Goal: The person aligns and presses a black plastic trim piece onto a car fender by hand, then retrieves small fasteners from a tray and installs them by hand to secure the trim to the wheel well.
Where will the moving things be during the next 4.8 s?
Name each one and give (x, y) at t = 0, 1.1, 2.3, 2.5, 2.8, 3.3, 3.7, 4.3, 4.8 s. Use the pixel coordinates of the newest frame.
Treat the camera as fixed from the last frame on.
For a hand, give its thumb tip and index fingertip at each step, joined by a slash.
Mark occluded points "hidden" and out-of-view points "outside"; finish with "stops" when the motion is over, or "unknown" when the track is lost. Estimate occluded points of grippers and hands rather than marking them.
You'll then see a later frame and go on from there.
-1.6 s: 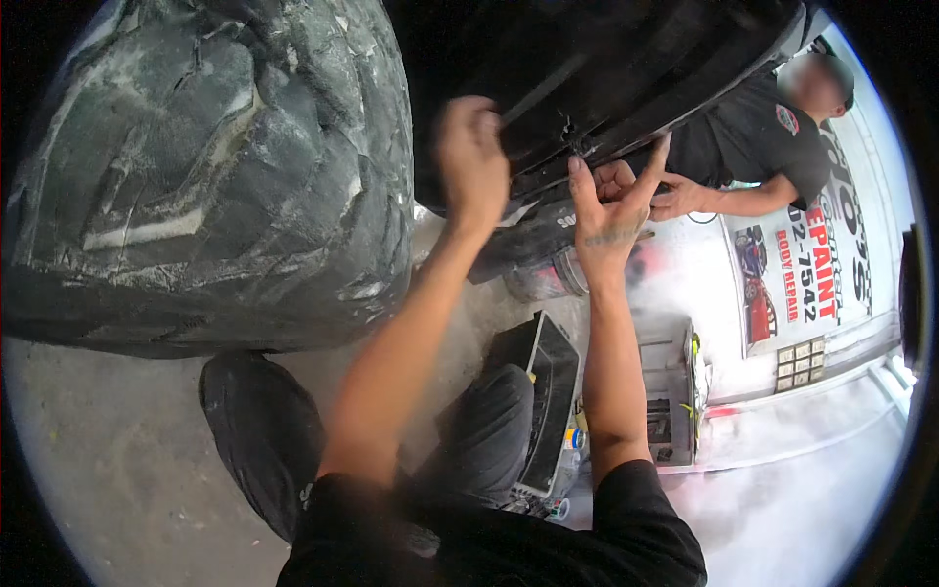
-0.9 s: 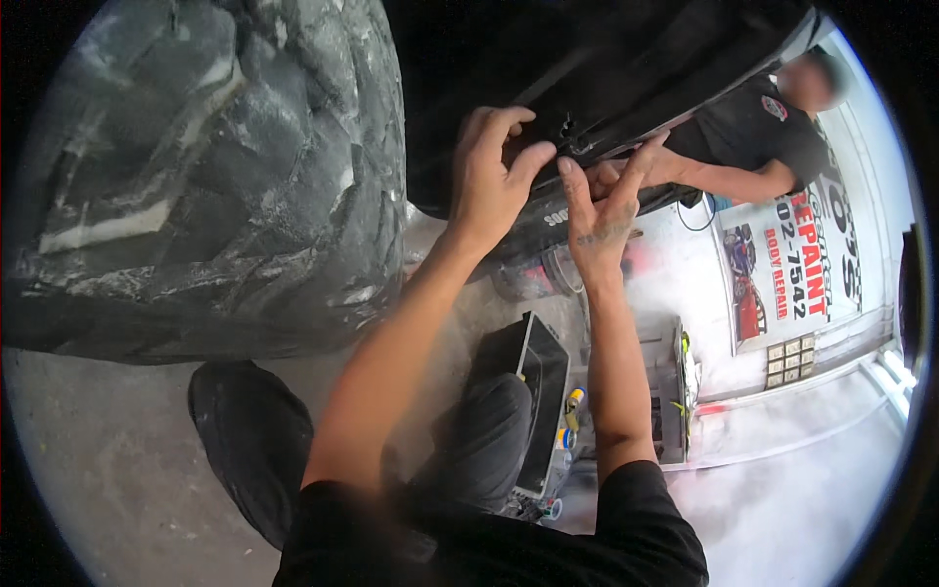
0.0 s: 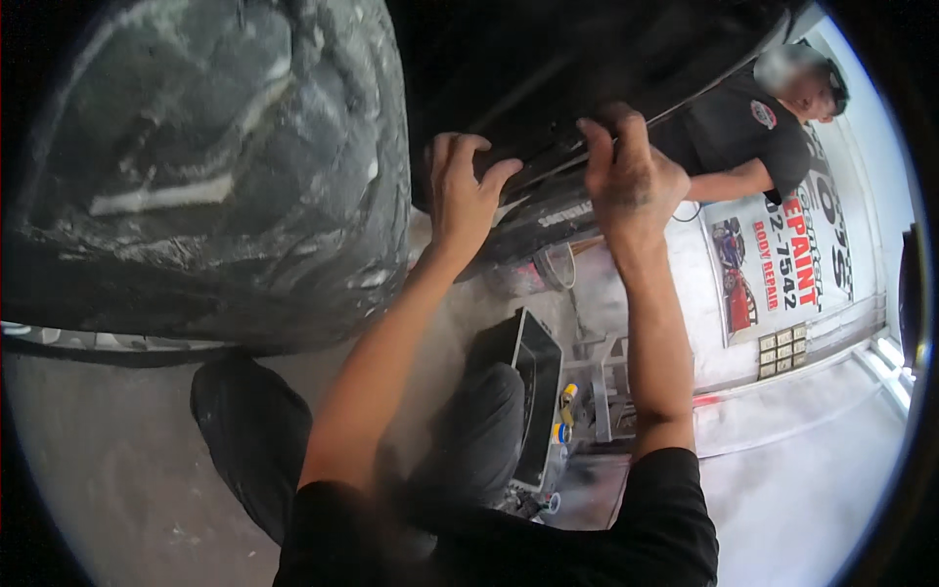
black plastic trim piece: (646, 100) (608, 128) (609, 110) (607, 111) (612, 113) (602, 128) (602, 125) (606, 124) (609, 121)
left hand: (503, 163)/(485, 147) (464, 227)/(448, 203) (463, 203)/(462, 195) (462, 203)/(462, 195) (465, 204)/(469, 199) (436, 214)/(433, 199) (449, 193)/(449, 182) (465, 176)/(458, 172) (483, 169)/(469, 157)
right hand: (594, 123)/(608, 112) (493, 207)/(484, 183) (478, 172)/(480, 170) (476, 169)/(480, 167) (480, 190)/(485, 186) (491, 215)/(482, 191) (486, 212)/(482, 193) (490, 211)/(479, 186) (526, 188)/(522, 157)

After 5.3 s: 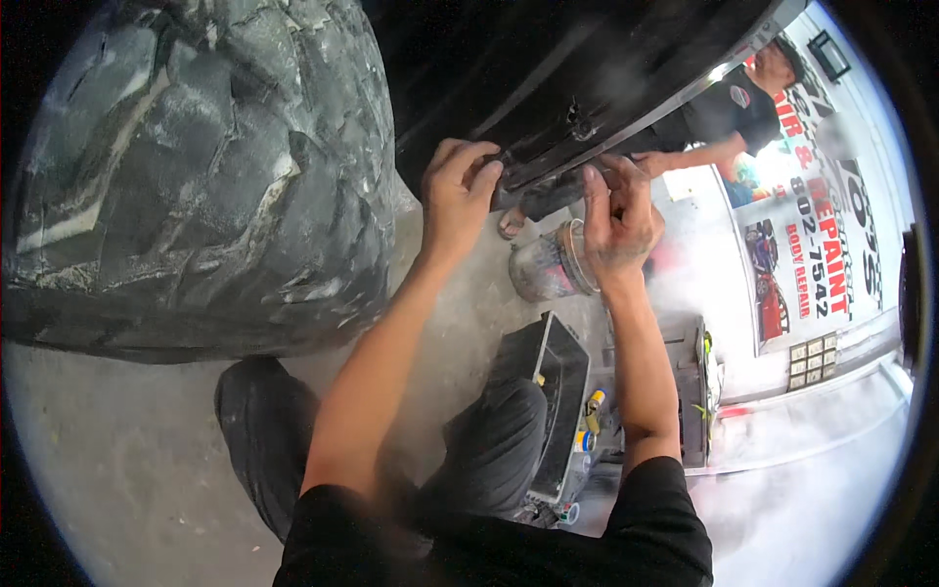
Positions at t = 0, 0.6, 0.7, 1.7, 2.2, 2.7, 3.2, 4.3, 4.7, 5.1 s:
black plastic trim piece: (631, 120) (652, 103) (649, 106) (643, 103) (649, 98) (644, 96) (648, 93) (654, 100) (657, 98) (649, 101)
left hand: (500, 169)/(494, 152) (553, 138)/(548, 125) (552, 137)/(547, 129) (569, 124)/(560, 149) (571, 118)/(563, 148) (579, 115)/(563, 151) (578, 115)/(561, 149) (586, 106)/(549, 151) stops
right hand: (586, 176)/(605, 157) (617, 142)/(607, 101) (619, 159)/(607, 109) (642, 146)/(614, 99) (622, 133)/(620, 110) (619, 127)/(618, 104) (627, 133)/(617, 105) (623, 146)/(625, 108) (621, 147)/(622, 110) (632, 143)/(625, 127)

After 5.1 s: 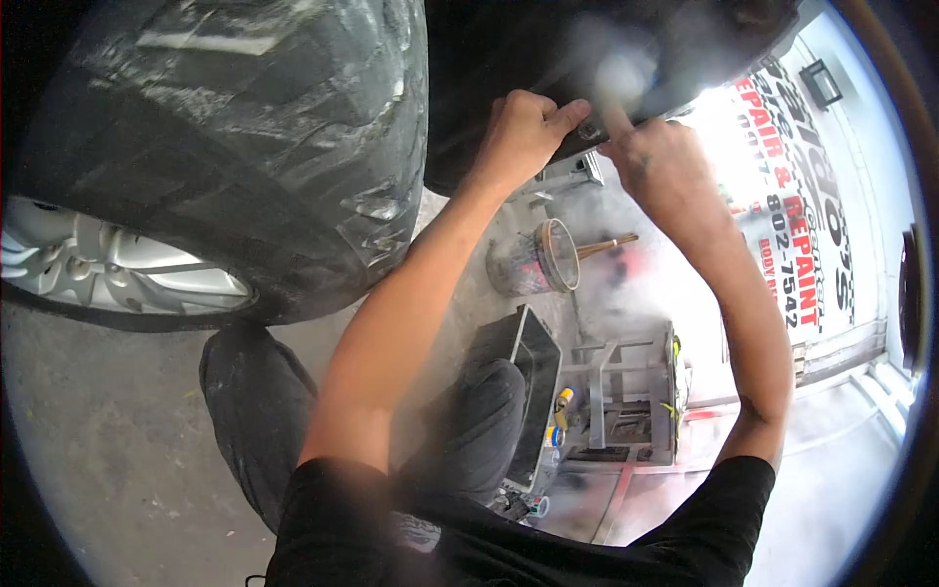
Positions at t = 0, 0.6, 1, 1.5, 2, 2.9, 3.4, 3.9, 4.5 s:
black plastic trim piece: (643, 106) (645, 102) (648, 117) (639, 124) (664, 68) (715, 56) (678, 93) (637, 116) (637, 124)
left hand: (586, 108)/(546, 141) (587, 111)/(549, 143) (578, 116)/(546, 145) (571, 131)/(565, 119) (621, 113)/(599, 73) (690, 54)/(660, 28) (660, 53)/(636, 40) (543, 180)/(532, 138) (545, 161)/(540, 132)
right hand: (625, 140)/(620, 126) (613, 144)/(612, 125) (633, 172)/(667, 131) (600, 148)/(657, 120) (578, 145)/(648, 115) (758, 91)/(739, 78) (779, 95)/(763, 87) (741, 99)/(723, 92) (604, 139)/(614, 158)

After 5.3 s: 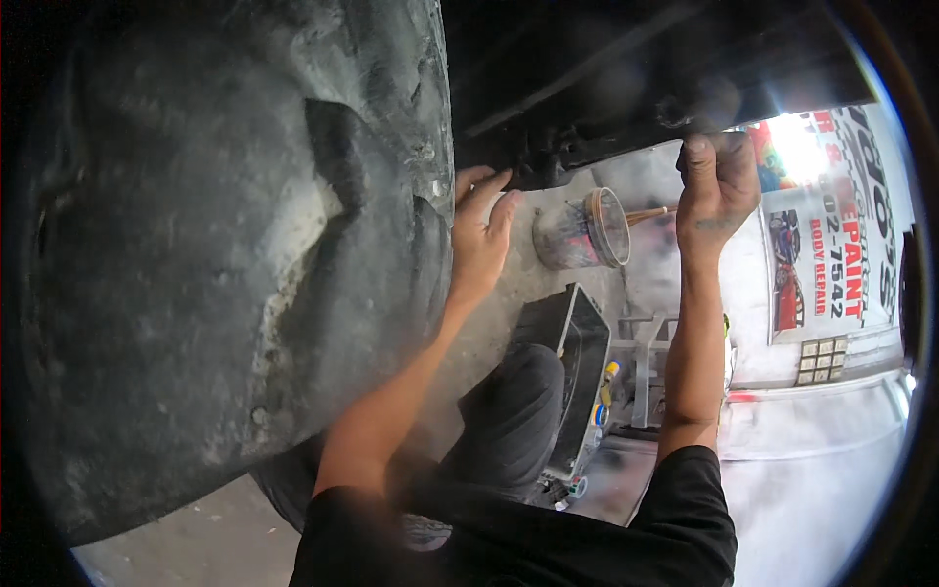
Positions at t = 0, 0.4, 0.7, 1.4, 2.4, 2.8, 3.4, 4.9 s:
black plastic trim piece: (719, 114) (712, 109) (711, 107) (704, 108) (710, 109) (705, 106) (693, 101) (673, 96)
left hand: (514, 198)/(507, 176) (515, 195)/(503, 178) (517, 194)/(507, 170) (496, 192)/(452, 154) (562, 173)/(550, 128) (563, 168)/(556, 148) (566, 124)/(546, 149) (544, 117)/(541, 135)
right hand: (688, 133)/(695, 151) (684, 127)/(690, 145) (680, 128)/(685, 146) (672, 124)/(683, 150) (666, 128)/(681, 148) (640, 136)/(669, 145) (606, 164)/(604, 131) (584, 153)/(586, 122)

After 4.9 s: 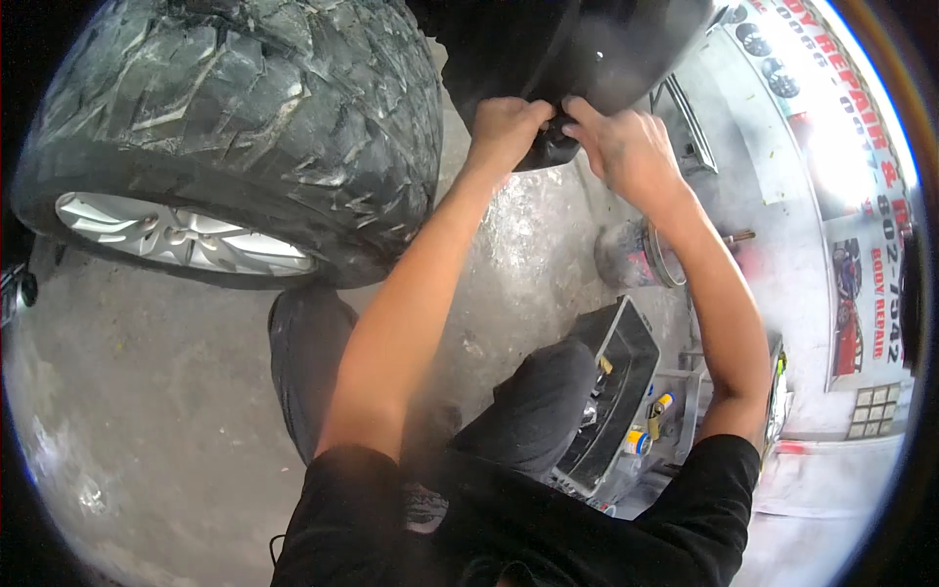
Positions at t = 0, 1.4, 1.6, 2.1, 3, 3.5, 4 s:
black plastic trim piece: (638, 70) (659, 80) (657, 83) (654, 77) (637, 88) (645, 82) (643, 81)
small metal fastener: hidden hidden hidden hidden (571, 157) (551, 145) (541, 112)
left hand: (545, 109)/(545, 124) (568, 148)/(551, 114) (565, 147)/(551, 116) (571, 142)/(555, 115) (562, 144)/(547, 116) (548, 157)/(547, 149) (531, 119)/(536, 114)
right hand: (573, 132)/(571, 106) (580, 134)/(595, 120) (581, 136)/(595, 130) (584, 225)/(587, 219) (578, 170)/(585, 151) (551, 161)/(558, 151) (564, 144)/(608, 136)

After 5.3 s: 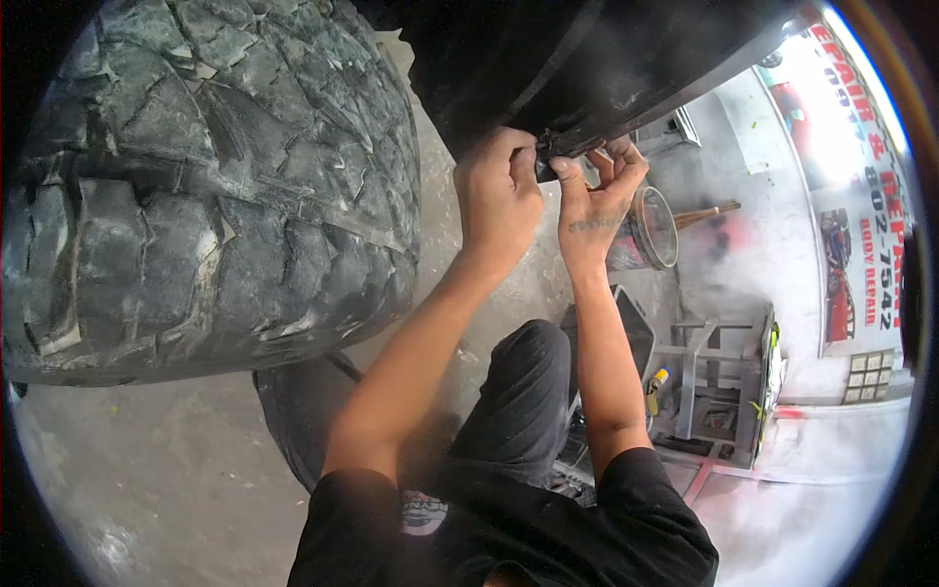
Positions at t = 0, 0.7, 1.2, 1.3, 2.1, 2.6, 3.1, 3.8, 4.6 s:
black plastic trim piece: (668, 91) (653, 92) (643, 93) (639, 92) (628, 97) (617, 99) (611, 97) (615, 106) (603, 108)
right hand: (553, 157)/(611, 140) (552, 156)/(605, 142) (552, 157)/(605, 142) (550, 156)/(605, 141) (547, 157)/(599, 141) (543, 158)/(596, 139) stops

